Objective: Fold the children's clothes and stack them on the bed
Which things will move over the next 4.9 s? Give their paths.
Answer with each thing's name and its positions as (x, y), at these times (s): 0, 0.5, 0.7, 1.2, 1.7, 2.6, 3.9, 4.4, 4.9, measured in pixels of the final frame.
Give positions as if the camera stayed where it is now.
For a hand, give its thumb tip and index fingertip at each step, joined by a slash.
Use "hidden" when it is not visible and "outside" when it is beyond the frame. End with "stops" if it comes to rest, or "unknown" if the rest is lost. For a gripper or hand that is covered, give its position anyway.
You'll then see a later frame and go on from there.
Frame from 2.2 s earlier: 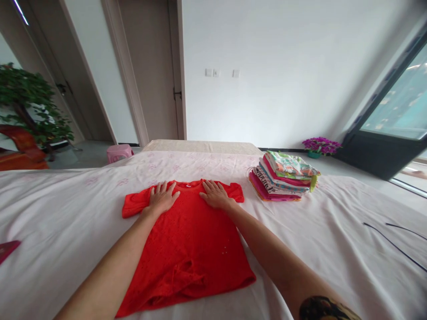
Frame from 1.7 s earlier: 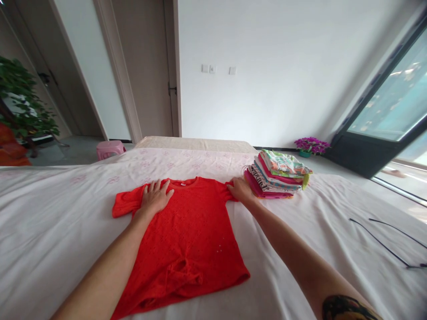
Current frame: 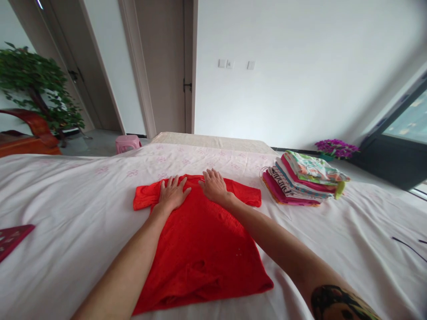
red children's T-shirt: (199, 236) (199, 236) (191, 236) stops
left hand: (190, 188)/(185, 178) (176, 185)/(179, 181) (150, 186)/(142, 183) (146, 182)/(141, 181) (136, 186)/(132, 180) (146, 192)/(150, 187) (131, 187)/(127, 186) (143, 185)/(146, 179) (140, 189)/(137, 188)
right hand: (199, 182)/(203, 173) (216, 203)/(221, 190) (199, 224)/(200, 204) (187, 248)/(185, 224) stops

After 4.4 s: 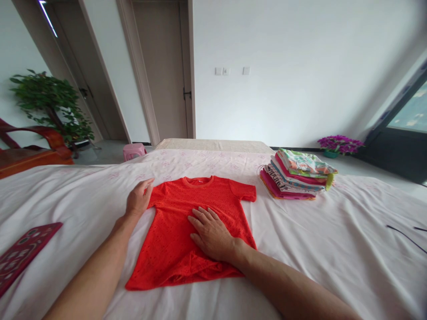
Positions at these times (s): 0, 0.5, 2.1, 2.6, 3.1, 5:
red children's T-shirt: (193, 228) (194, 228) (202, 232) (215, 229) (215, 230) (217, 227)
left hand: (151, 186)/(154, 181) (148, 190)/(145, 189) (165, 241)/(171, 226) (209, 246)/(208, 228) (196, 188)/(197, 181) (211, 230)/(210, 213)

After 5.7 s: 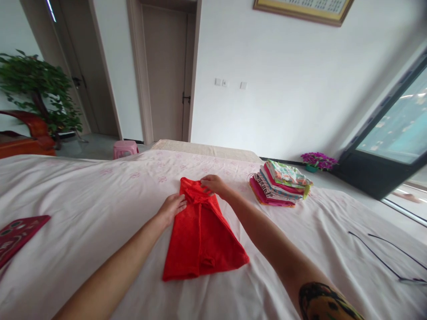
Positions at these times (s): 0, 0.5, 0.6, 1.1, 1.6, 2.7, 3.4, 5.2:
left hand: (187, 193)/(186, 196) (192, 191)/(190, 193) (189, 186)/(188, 187) (183, 185)/(178, 178) (183, 185)/(184, 176) (194, 192)/(192, 184) (193, 245)/(198, 225) (173, 256)/(180, 255)
right hand: (200, 182)/(201, 185) (236, 249)/(229, 231) (238, 245)/(230, 231) (200, 253)/(194, 251) (208, 204)/(205, 194) (200, 204)/(204, 191) (198, 238)/(199, 218) (216, 257)/(207, 259)

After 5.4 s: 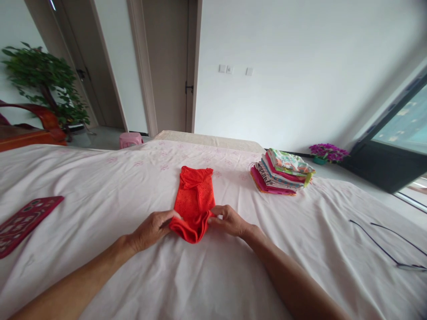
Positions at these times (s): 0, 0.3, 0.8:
red children's T-shirt: (194, 204) (196, 195) (196, 194)
left hand: (178, 221)/(182, 221) (181, 197)/(180, 191) (179, 199)/(180, 192)
right hand: (206, 218)/(207, 223) (212, 199)/(209, 196) (216, 200)/(214, 192)

